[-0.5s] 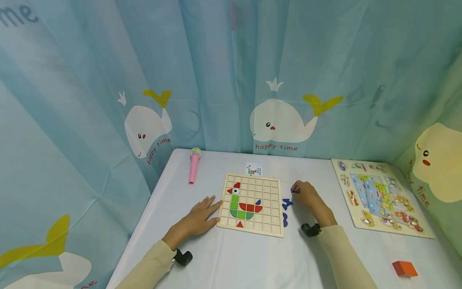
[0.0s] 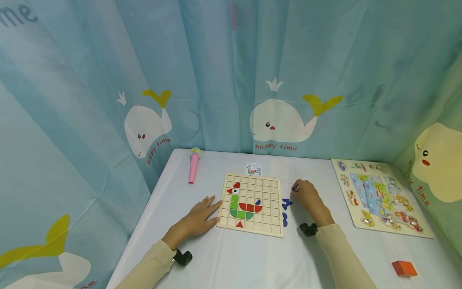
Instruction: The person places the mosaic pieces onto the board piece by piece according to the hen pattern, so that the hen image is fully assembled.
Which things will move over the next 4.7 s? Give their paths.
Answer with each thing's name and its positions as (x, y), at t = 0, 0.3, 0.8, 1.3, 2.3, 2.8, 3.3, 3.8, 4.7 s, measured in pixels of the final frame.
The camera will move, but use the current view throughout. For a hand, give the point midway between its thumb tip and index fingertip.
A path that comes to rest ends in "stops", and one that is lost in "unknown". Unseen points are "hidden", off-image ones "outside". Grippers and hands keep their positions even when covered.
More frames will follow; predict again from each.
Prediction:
blue semicircle mosaic piece: (293, 189) (293, 189) (294, 190) (292, 190) (269, 194) (266, 197) stops
right hand: (303, 192) (302, 193) (302, 193) (300, 193) (277, 197) (275, 197) (289, 194) (318, 202) (311, 200)

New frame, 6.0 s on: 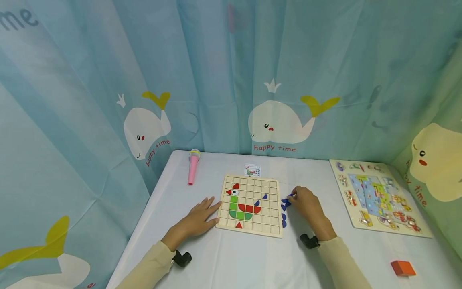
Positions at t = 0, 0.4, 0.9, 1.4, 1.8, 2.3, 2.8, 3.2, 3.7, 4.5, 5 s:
blue semicircle mosaic piece: (290, 197) (270, 201) (265, 204) stops
blue semicircle mosaic piece: (284, 201) (284, 201) (284, 201) (284, 201) (284, 201) (284, 201) (287, 195) (289, 193) (290, 191) (284, 198) (269, 209)
right hand: (301, 198) (279, 204) (274, 206) (280, 202) (298, 202) (298, 202) (298, 195) (301, 192) (298, 193) (291, 200) (276, 212)

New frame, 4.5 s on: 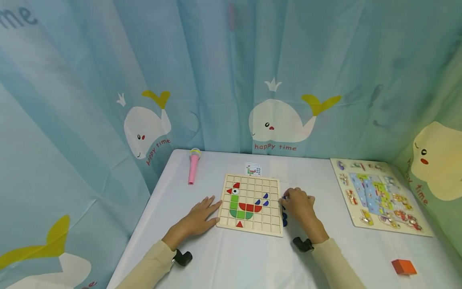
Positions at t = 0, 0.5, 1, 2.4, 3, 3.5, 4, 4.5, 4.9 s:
blue semicircle mosaic piece: (285, 197) (270, 208) (266, 210) stops
blue semicircle mosaic piece: (293, 200) (293, 200) (293, 200) (295, 194) (292, 192) (276, 192) (274, 196) stops
right hand: (292, 199) (277, 211) (274, 211) (307, 198) (303, 195) (286, 195) (284, 199) (288, 199) (295, 205)

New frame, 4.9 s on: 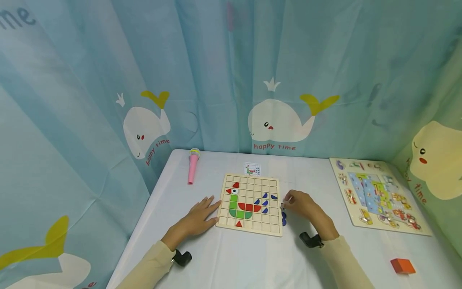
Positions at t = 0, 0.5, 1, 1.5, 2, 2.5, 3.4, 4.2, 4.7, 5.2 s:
blue semicircle mosaic piece: (283, 206) (287, 204) (290, 204) (288, 203) (279, 201) (273, 203) stops
right hand: (294, 205) (297, 206) (301, 204) (299, 206) (289, 206) (282, 205) (291, 206) (296, 212) (301, 215) (301, 219)

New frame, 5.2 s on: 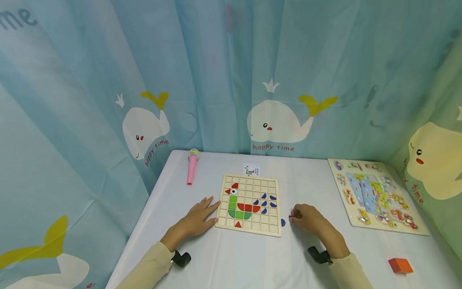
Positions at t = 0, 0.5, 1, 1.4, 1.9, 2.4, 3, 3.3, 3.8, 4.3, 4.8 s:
blue semicircle mosaic piece: (291, 217) (285, 209) (274, 210) stops
right hand: (300, 219) (294, 212) (282, 213) (282, 214) (283, 216) (293, 216) (292, 225) (294, 228) (297, 229) (298, 224) (285, 220)

